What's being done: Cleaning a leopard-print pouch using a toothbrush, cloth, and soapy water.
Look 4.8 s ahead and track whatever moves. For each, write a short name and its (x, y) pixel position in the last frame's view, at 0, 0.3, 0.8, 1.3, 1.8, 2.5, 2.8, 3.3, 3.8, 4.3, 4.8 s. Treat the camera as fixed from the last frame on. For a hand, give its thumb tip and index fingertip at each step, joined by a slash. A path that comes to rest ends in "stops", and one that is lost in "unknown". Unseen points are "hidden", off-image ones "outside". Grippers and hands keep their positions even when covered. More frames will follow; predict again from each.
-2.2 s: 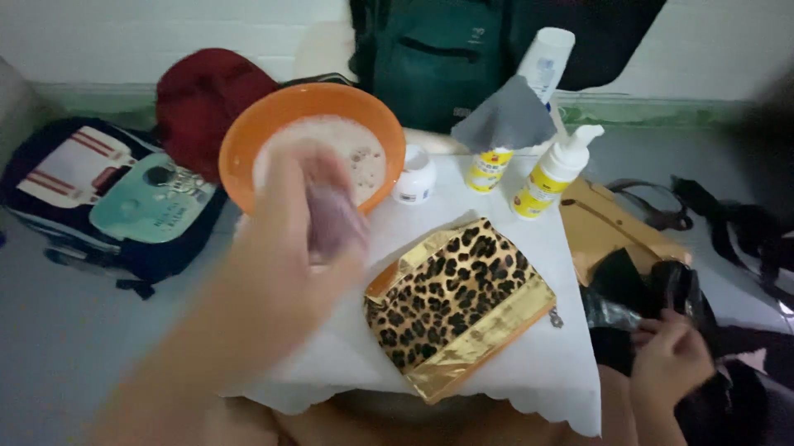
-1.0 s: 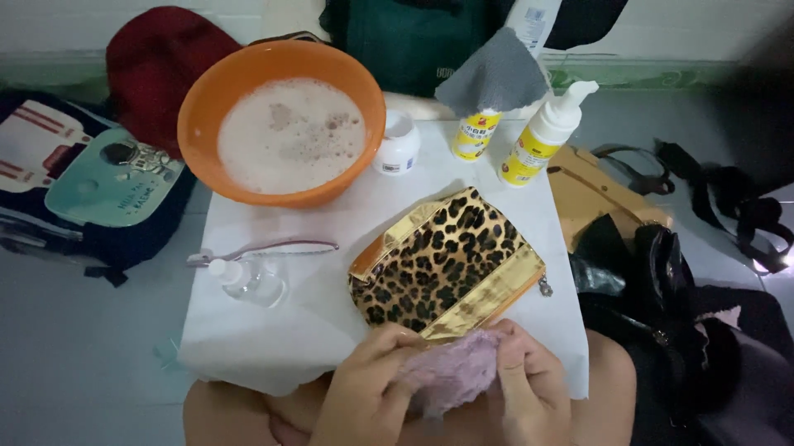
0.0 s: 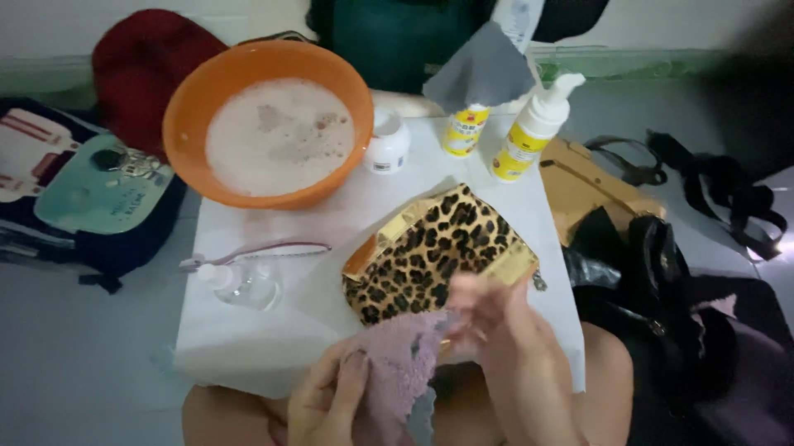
pink and gray cleaning cloth: (399, 369) (403, 373) (424, 357) (495, 385) (445, 362) (443, 360) (423, 376) (494, 404) (496, 266) (393, 371) (456, 217)
left hand: (362, 371)/(377, 349) (361, 359)/(394, 349) (405, 332)/(407, 312) (367, 340)/(383, 303) (436, 387)/(436, 352) (379, 363)/(378, 339) (435, 409)/(431, 349) (502, 419)/(485, 370) (403, 403)/(395, 374) (376, 405)/(380, 378) (338, 336)/(329, 294)
right hand: (521, 286)/(456, 284) (439, 378)/(415, 344) (426, 394)/(417, 372) (535, 381)/(519, 358) (493, 375)/(475, 340) (510, 343)/(502, 335) (487, 381)/(442, 354) (513, 398)/(496, 397) (490, 289)/(489, 260) (410, 382)/(397, 365) (461, 244)/(454, 221)

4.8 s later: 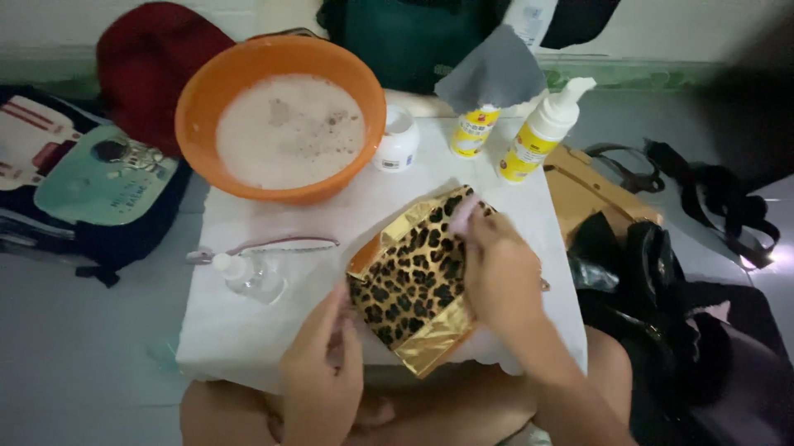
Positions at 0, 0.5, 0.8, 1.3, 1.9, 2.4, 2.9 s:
pink and gray cleaning cloth: (466, 217) (389, 266) (358, 251) (439, 186) (473, 203) (448, 222) (435, 443)
left hand: (347, 332)/(339, 289) (368, 342)/(333, 293) (369, 330)/(336, 293) (364, 325)/(332, 295) (360, 325)/(345, 300) (350, 326)/(346, 294) (336, 326)/(341, 289)
right hand: (471, 243)/(464, 221) (406, 270)/(382, 241) (382, 267)/(357, 259) (459, 211)/(437, 188) (492, 223)/(482, 203) (460, 263)/(436, 232) outside/(440, 436)

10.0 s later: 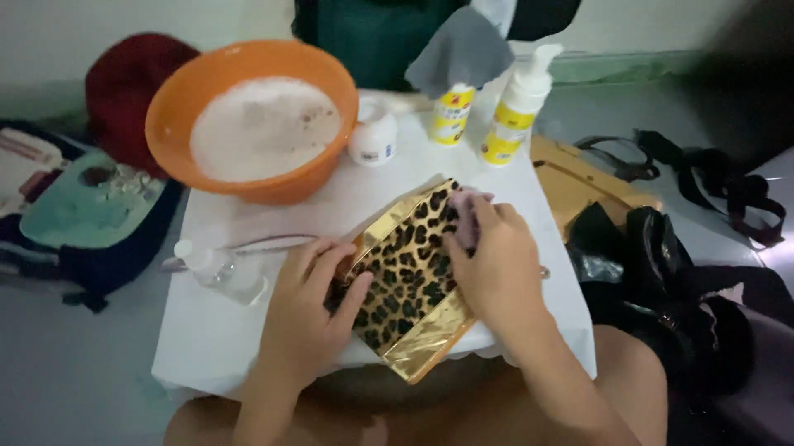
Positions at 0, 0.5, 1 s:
pink and gray cleaning cloth: (466, 216) (393, 318) (346, 343)
right hand: (451, 246)/(467, 205) (428, 337)/(400, 325) (392, 383)/(359, 361)

